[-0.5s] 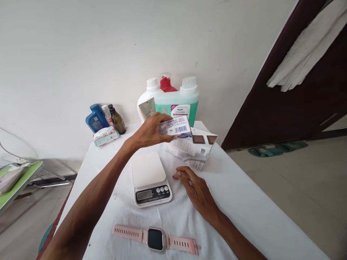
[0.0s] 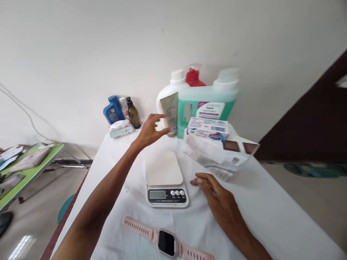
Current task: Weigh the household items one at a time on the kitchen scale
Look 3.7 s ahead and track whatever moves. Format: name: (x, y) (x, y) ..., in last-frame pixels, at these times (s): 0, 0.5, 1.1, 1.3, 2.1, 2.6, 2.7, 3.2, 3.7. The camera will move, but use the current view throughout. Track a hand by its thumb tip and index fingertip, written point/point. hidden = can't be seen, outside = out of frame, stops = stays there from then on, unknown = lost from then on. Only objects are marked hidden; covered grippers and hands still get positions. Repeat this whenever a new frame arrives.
colorful pack of wet wipes: (121, 129) (123, 128) (126, 131) (122, 135) (164, 165) (163, 166) (163, 166) (162, 164) (151, 154)
left hand: (168, 129)/(165, 116) (122, 132)/(111, 125) (124, 137)/(116, 131) (122, 139)/(115, 137) (153, 183)/(146, 152) (136, 164)/(136, 164) (135, 164)/(136, 164) (148, 175)/(137, 147) (146, 163)/(138, 153)

